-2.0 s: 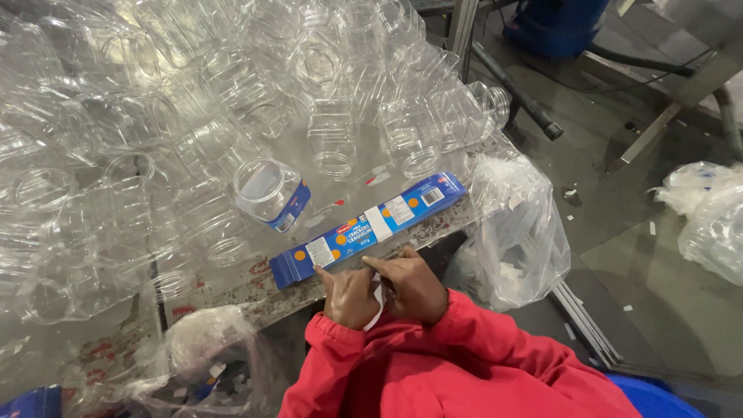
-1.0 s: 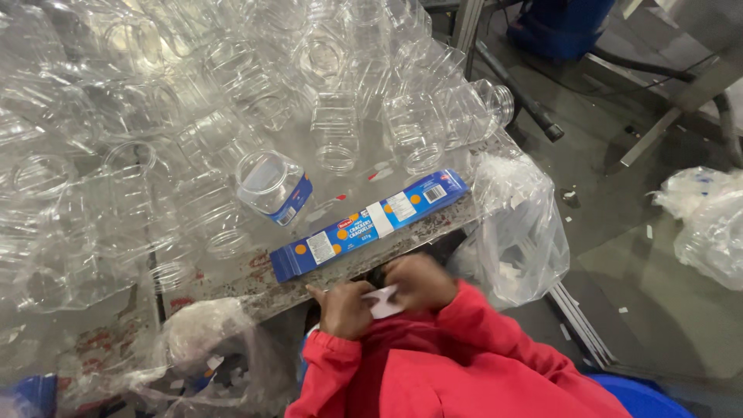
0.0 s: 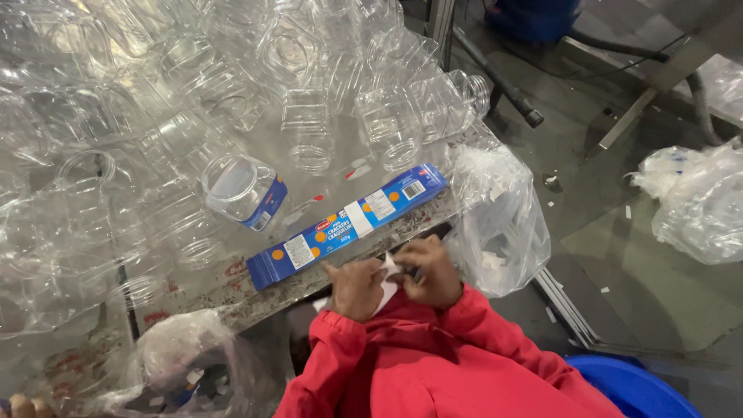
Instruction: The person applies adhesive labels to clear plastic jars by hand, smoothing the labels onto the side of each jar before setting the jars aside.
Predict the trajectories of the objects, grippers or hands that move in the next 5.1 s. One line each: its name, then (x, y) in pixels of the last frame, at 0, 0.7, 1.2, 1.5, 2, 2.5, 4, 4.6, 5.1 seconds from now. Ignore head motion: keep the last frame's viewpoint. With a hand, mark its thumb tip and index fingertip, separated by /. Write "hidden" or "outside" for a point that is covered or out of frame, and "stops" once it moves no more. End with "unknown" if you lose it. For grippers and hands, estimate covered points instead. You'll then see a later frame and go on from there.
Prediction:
clear square plastic jar: (188, 225) (188, 225) (188, 225) (187, 221) (185, 215) (306, 234) (335, 236) (338, 250) (316, 225)
blue cracker label strip: (383, 286) (373, 276) (363, 284) (376, 258) (394, 273) (428, 247) (335, 233) (326, 234) (320, 214)
left hand: (379, 276)/(384, 278) (366, 271)/(367, 251) (370, 268)/(369, 271) (220, 214)/(208, 200) (220, 215)/(152, 187) (313, 261)/(305, 236) (295, 235)/(283, 219) (299, 275)/(304, 254) (320, 255)/(294, 260)
right hand: (400, 275)/(393, 263) (486, 211)/(490, 216) (424, 253)/(420, 234) (381, 263)/(377, 257) (398, 266)/(392, 259) (426, 208)/(423, 205) (359, 219)/(346, 197) (352, 278)/(338, 214) (350, 263)/(377, 204)

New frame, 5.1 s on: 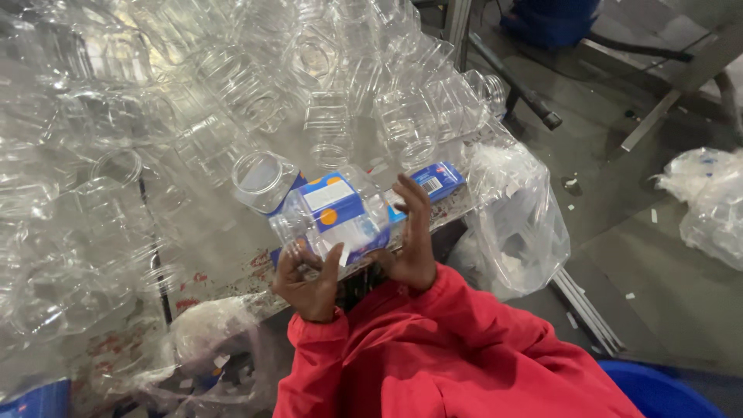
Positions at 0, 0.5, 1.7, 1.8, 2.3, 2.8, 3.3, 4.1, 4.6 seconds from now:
clear square plastic jar: (331, 217) (342, 224) (287, 169) stops
blue cracker label strip: (334, 207) (351, 216) (312, 173) (312, 174) (306, 183) stops
blue cracker label strip: hidden hidden hidden hidden hidden (370, 214) (257, 269) (301, 274) (369, 264)
left hand: (336, 247)/(311, 251) (350, 252)/(337, 258) (317, 179)/(298, 160) (318, 189)/(295, 166) (338, 245)/(323, 228) (329, 243)/(324, 223) (308, 285)/(296, 268) (371, 262)/(368, 256) (367, 247)/(365, 242)
right hand: (364, 253)/(389, 195) (362, 231)/(374, 225) (372, 202)/(374, 189) (372, 207)/(372, 192) (358, 241)/(343, 209) (349, 242)/(338, 222) (335, 287)/(327, 278) (373, 258)/(371, 242) (425, 226)/(411, 223)

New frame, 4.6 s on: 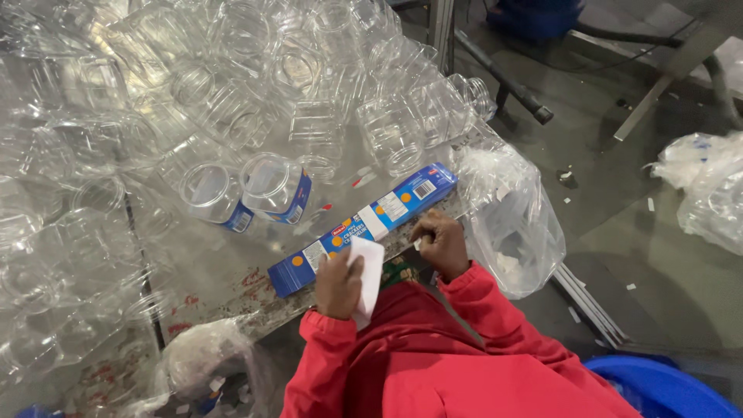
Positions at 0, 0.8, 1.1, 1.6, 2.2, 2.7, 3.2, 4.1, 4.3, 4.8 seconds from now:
clear square plastic jar: (316, 138) (316, 138) (316, 138) (316, 138) (316, 138) (316, 138) (316, 138) (343, 224) (350, 224) (349, 230)
blue cracker label strip: (365, 276) (330, 318) (318, 317) (388, 302) (390, 304) (396, 280) (415, 261) (433, 239) (392, 225) (358, 231)
left hand: (362, 260)/(360, 254) (370, 307)/(369, 293) (395, 299)/(390, 287) (383, 288)/(385, 292) (387, 292)/(392, 290) (388, 272)/(387, 271) (417, 253)/(430, 243) (336, 246)/(349, 207) (346, 252)/(356, 226) (309, 228)/(315, 228)
right hand: (420, 236)/(405, 234) (397, 291)/(394, 282) (398, 282)/(400, 276) (390, 283)/(392, 282) (405, 289)/(398, 286) (478, 219)/(478, 223) (471, 244)/(469, 219) (440, 234)/(431, 220) (400, 224)/(395, 214) (380, 232)/(365, 195)

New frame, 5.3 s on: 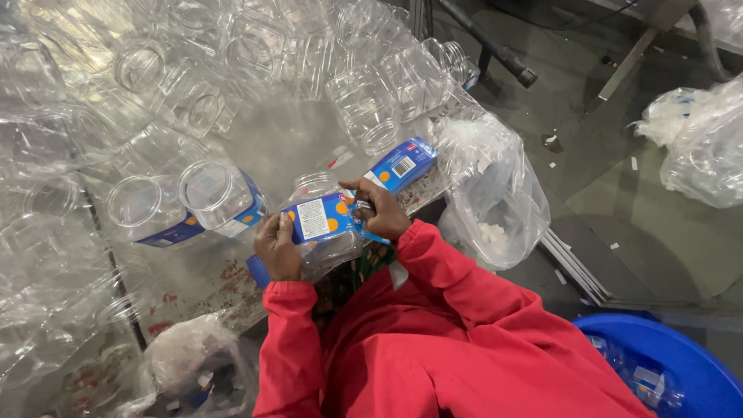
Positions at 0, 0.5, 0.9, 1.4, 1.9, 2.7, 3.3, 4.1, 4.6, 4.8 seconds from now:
clear square plastic jar: (325, 224) (341, 235) (324, 217) (304, 215) (321, 226) (227, 259) (168, 263) stops
blue cracker label strip: (326, 217) (343, 222) (330, 209) (313, 205) (330, 214) (245, 245) (201, 274) stops
blue cracker label strip: hidden hidden (347, 231) (352, 220) (285, 192) (320, 289) (353, 301) (347, 290) (348, 296) (309, 287)
left hand: (284, 216)/(291, 215) (307, 230)/(292, 206) (303, 239)/(293, 233) (321, 251)/(300, 260) (339, 255)/(326, 263) (251, 274)/(240, 288) (335, 285)/(327, 253) (342, 281)/(345, 276) (335, 286)/(338, 268) (282, 277)/(287, 269)
right hand: (359, 214)/(342, 183) (357, 222)/(345, 205) (340, 242)/(330, 213) (342, 237)/(356, 199) (345, 226)/(351, 215) (328, 287)/(317, 259) (346, 281)/(328, 280) (349, 279)/(340, 264) (381, 240)/(370, 234) (350, 305)/(343, 290)

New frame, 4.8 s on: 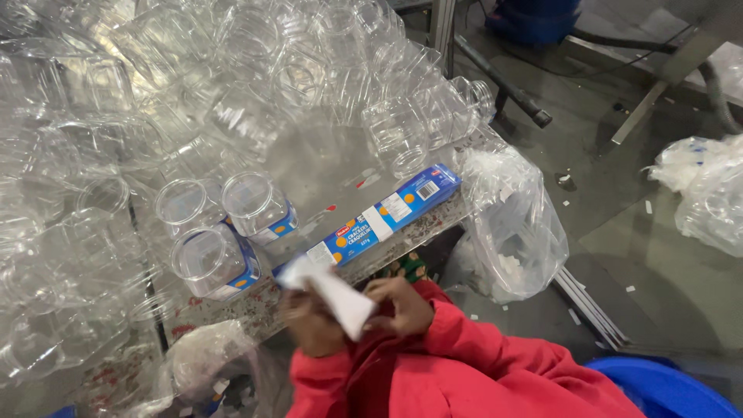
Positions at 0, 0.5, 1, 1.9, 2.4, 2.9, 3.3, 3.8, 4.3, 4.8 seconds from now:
clear square plastic jar: (247, 121) (247, 121) (247, 121) (247, 121) (247, 121) (247, 121) (342, 162) (342, 239) (346, 237) (349, 240)
blue cracker label strip: (334, 297) (372, 318) (393, 301) (398, 300) (378, 293) (437, 281) (478, 277) (387, 254) (359, 237) (350, 240)
left hand: (309, 286)/(314, 279) (365, 317)/(366, 296) (395, 300)/(395, 288) (388, 291)/(388, 277) (368, 293)/(376, 285) (389, 203)/(386, 181) (353, 194)/(327, 138) (322, 241)/(312, 223) (310, 236)/(314, 239) (313, 239)/(319, 247)
right hand: (373, 316)/(367, 301) (391, 319)/(384, 304) (393, 290)/(397, 281) (418, 265)/(421, 266) (496, 243)/(491, 233) (447, 267)/(445, 255) (494, 263)/(490, 251) (388, 248)/(384, 239) (383, 237)/(363, 201) (381, 235)/(369, 210)

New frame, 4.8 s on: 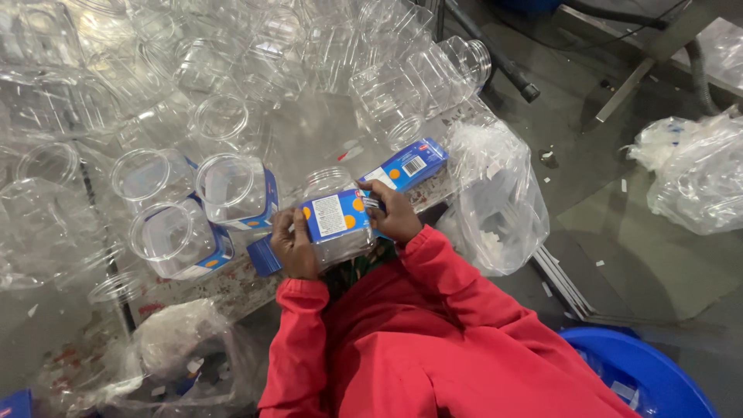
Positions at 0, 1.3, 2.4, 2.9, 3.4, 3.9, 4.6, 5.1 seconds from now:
clear square plastic jar: (338, 216) (342, 206) (348, 203) (296, 149) stops
blue cracker label strip: (338, 215) (354, 194) (370, 209) (318, 168) stops
blue cracker label strip: hidden hidden hidden (356, 211) (357, 212) (291, 248) (285, 308) (357, 287)
left hand: (298, 212)/(304, 220) (348, 243)/(328, 247) (358, 209)/(334, 220) (333, 215)/(327, 193) (333, 241)/(320, 230) (227, 286)/(219, 284) (360, 281)/(350, 263) (345, 269)/(346, 254)
right hand: (370, 209)/(359, 183) (373, 228)/(378, 219) (388, 181)/(394, 172) (353, 229)/(346, 199) (356, 238)/(337, 205) (345, 238)/(333, 231) (354, 271)/(354, 257) (381, 243)/(370, 235)

